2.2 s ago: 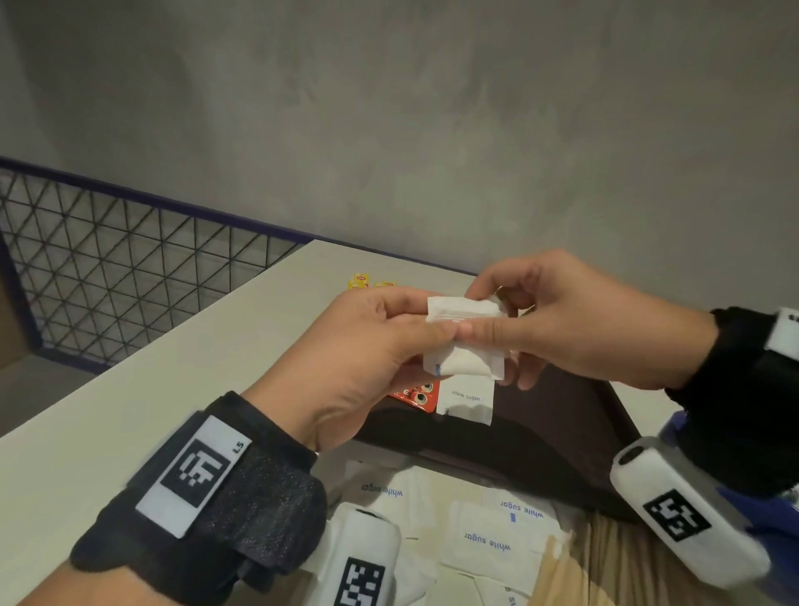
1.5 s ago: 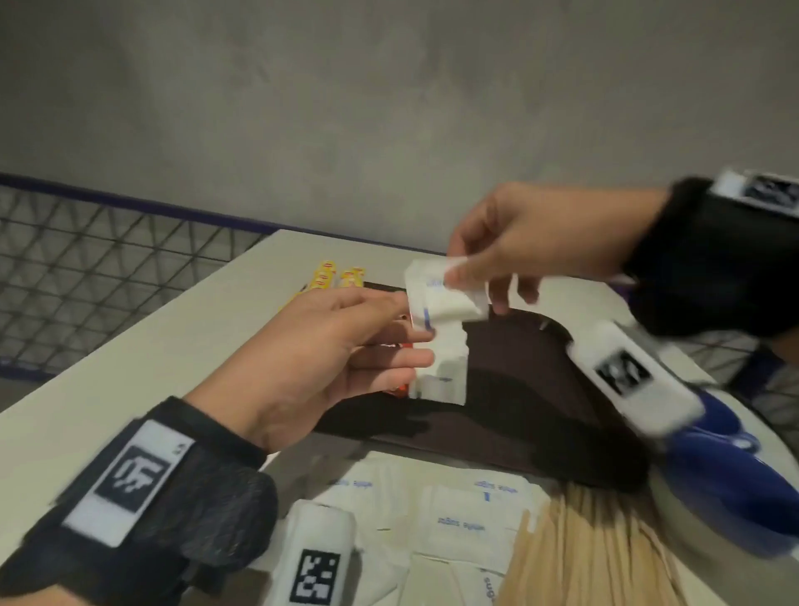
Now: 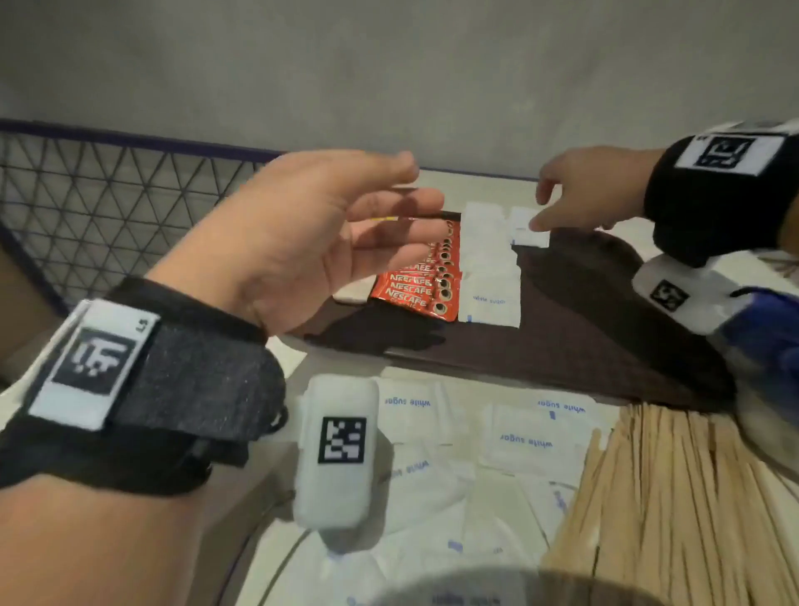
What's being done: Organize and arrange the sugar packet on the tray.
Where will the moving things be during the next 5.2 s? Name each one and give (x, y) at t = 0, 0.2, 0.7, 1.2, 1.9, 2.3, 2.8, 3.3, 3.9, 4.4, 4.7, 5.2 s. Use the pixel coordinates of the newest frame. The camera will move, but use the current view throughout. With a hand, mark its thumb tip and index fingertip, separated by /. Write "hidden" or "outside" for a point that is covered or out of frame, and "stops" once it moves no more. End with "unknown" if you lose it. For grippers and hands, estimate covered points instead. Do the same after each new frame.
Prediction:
bunch of white sugar packets: (418, 500) (418, 500) (418, 500) (418, 500) (398, 494) (383, 468) (414, 502) (382, 453) (373, 470) (383, 416) (388, 433) (493, 310)
white sugar packet: hidden hidden hidden hidden hidden hidden (460, 582) (426, 570) (462, 459) (485, 399) (531, 462) hidden
left hand: (413, 163)/(414, 176) (348, 118)/(345, 146) outside/(347, 570) outside/(328, 424) (372, 556)/(328, 546) (396, 603)/(359, 479) (373, 546)/(368, 481) (343, 469)/(325, 481) (335, 502)/(310, 494) (353, 465)/(322, 448) (353, 461)/(334, 447) (496, 363)/(498, 340)
right hand: (530, 226)/(549, 215) (454, 373)/(471, 356) (385, 571)/(370, 424) outside/(368, 440) (427, 526)/(387, 451) (377, 492)/(394, 472) (507, 587)/(421, 453) outside/(458, 543) (460, 519)/(460, 465) (514, 437)/(485, 415) (523, 485)/(495, 490) (597, 334)/(536, 279)

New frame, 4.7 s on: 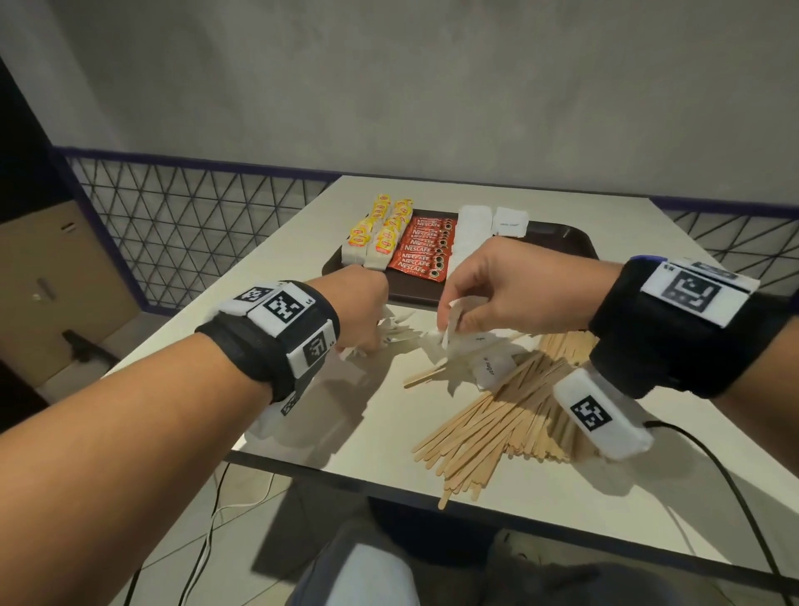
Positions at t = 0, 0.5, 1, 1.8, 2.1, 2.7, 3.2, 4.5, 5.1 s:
bunch of white sugar packets: (395, 330) (450, 248) (477, 189) (450, 208) (443, 203) (428, 198) (432, 197) (411, 205) (422, 219)
white sugar packet: hidden hidden hidden (484, 204) (493, 187) (471, 209) (480, 206) (478, 134) (516, 222)
left hand: (375, 340)/(364, 322) (441, 272)/(446, 264) (493, 214)/(507, 183) (470, 204)/(470, 190) (463, 209)/(459, 184) (456, 191)/(448, 181) (458, 185)/(461, 177) (432, 189)/(433, 189) (436, 204)/(437, 199)
right hand: (451, 326)/(436, 324) (484, 254)/(460, 231) (481, 184)/(472, 177) (478, 206)/(485, 168) (489, 192)/(498, 168) (477, 212)/(466, 201) (469, 200)/(469, 194) (486, 141)/(491, 133) (528, 221)/(519, 221)

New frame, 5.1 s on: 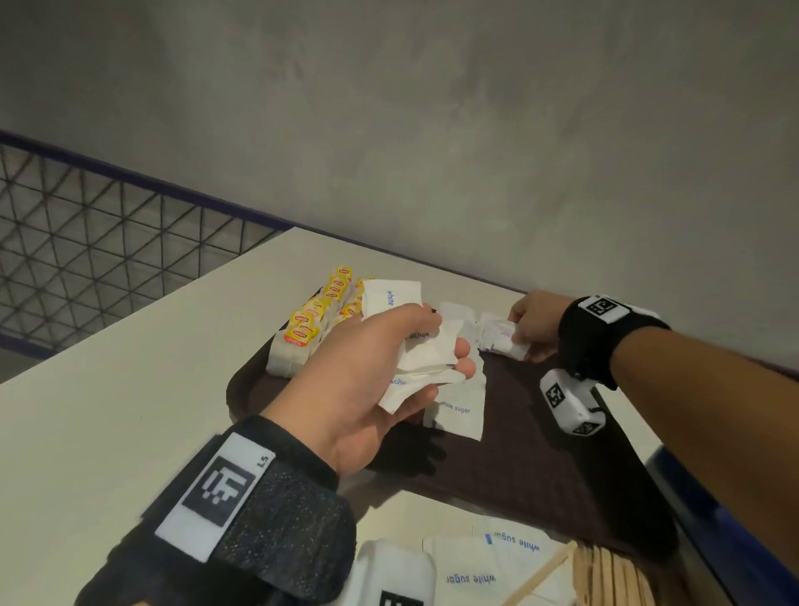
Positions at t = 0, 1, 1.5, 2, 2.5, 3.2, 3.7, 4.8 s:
bunch of white sugar packets: (415, 346) (434, 361) (465, 402) (448, 365) (436, 360) (419, 349) (417, 343) (444, 351)
white sugar packet: hidden hidden (515, 360) (550, 321) (508, 355) (503, 344) (509, 329) (517, 353)
left hand: (432, 318)/(435, 311) (436, 360)/(467, 331) (514, 430)/(506, 380) (488, 369)/(465, 325) (498, 340)/(472, 322) (473, 346)/(460, 311) (471, 337)/(460, 295) (506, 337)/(478, 315)
right hand: (521, 340)/(511, 338) (521, 275)/(514, 260) (506, 369)/(516, 369) (562, 330)/(568, 319) (514, 371)/(507, 355) (523, 358)/(529, 356) (571, 321)/(546, 337) (517, 364)/(514, 334)

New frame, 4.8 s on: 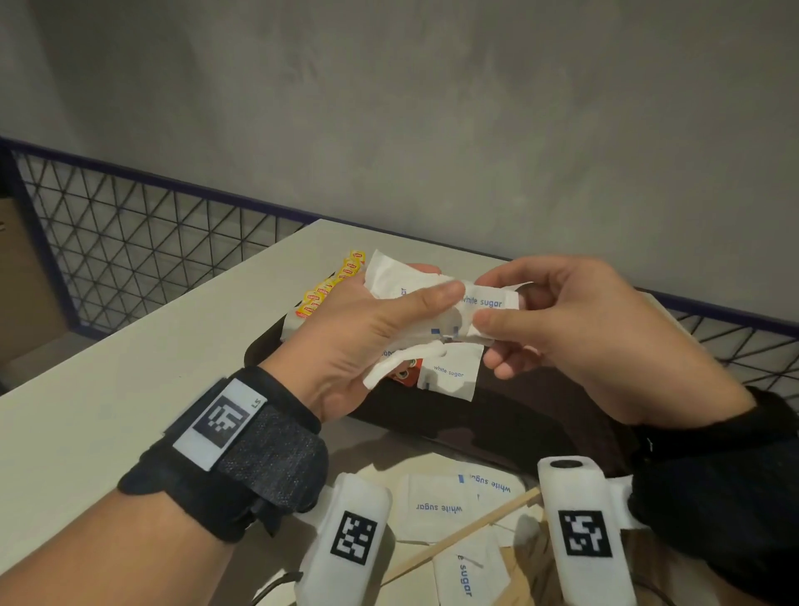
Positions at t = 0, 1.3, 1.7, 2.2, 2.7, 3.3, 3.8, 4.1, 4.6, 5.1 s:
bunch of white sugar packets: (409, 310) (419, 342) (421, 346) (418, 348) (411, 343) (422, 335) (434, 338) (435, 338) (428, 320) (416, 308)
white sugar packet: (484, 312) (539, 314) (515, 323) (508, 326) (505, 323) (489, 325) hidden hidden hidden hidden
white sugar packet: hidden hidden hidden hidden hidden hidden (490, 305) (493, 326) (502, 316) (499, 307)
left hand: (456, 293)/(446, 279) (409, 310)/(426, 306) (408, 312)/(428, 309) (413, 315)/(439, 317) (410, 324)/(419, 301) (423, 347)/(438, 320) (437, 329)/(448, 312) (472, 350)/(463, 313) (464, 304)/(451, 282) (444, 306)/(438, 270)
right hand: (476, 319)/(477, 293) (538, 313)/(541, 309) (521, 320)/(522, 314) (501, 335)/(523, 326) (497, 318)/(518, 301) (465, 386)/(450, 342) (496, 310)/(492, 317) (495, 323)/(470, 304) (499, 318)/(502, 321) (501, 307)/(497, 293)

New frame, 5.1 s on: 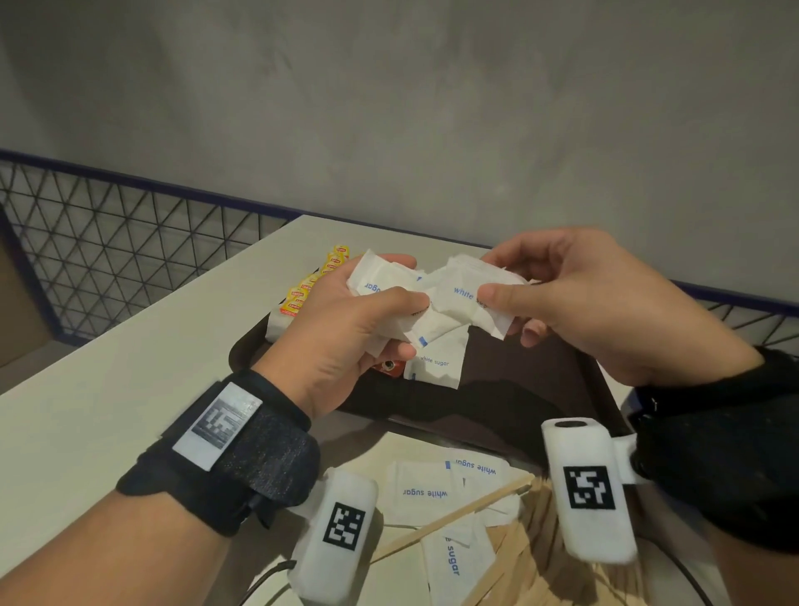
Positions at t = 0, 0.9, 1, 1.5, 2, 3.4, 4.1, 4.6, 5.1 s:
bunch of white sugar packets: (397, 300) (400, 317) (399, 317) (403, 316) (400, 312) (395, 309) (405, 319) (429, 341) (421, 335)
white sugar packet: (477, 295) (458, 335) (455, 333) (461, 328) (460, 328) (492, 318) (476, 322) hidden hidden
left hand: (423, 296)/(417, 261) (439, 309)/(443, 294) (436, 298)/(446, 297) (442, 322)/(438, 287) (444, 325)/(437, 291) (412, 314)/(406, 286) (429, 309)/(419, 287) (460, 362)/(446, 311) (440, 346)/(448, 314)
right hand: (479, 295)/(475, 281) (458, 330)/(473, 340) (456, 322)/(462, 321) (449, 312)/(443, 285) (455, 332)/(449, 311) (488, 322)/(508, 318) (439, 301)/(447, 304) (445, 336)/(438, 310) (512, 323)/(473, 303)

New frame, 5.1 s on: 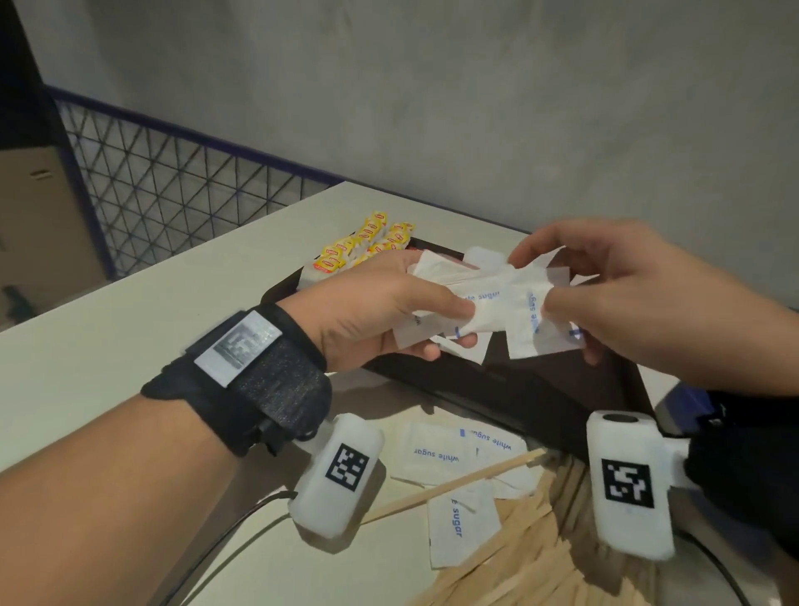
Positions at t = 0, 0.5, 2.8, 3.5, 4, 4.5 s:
bunch of white sugar packets: (452, 300) (443, 271) hidden (431, 269) (449, 287) (472, 323)
white sugar packet: (539, 312) (522, 278) (524, 311) (513, 313) (499, 305) hidden
left hand: (470, 311)/(482, 283) (475, 270)/(464, 257) unknown
right hand: (550, 295)/(511, 269) (527, 279)/(535, 275) (522, 317)/(553, 311) (502, 322)/(529, 312) (509, 240)/(496, 233) (503, 328)/(454, 272)

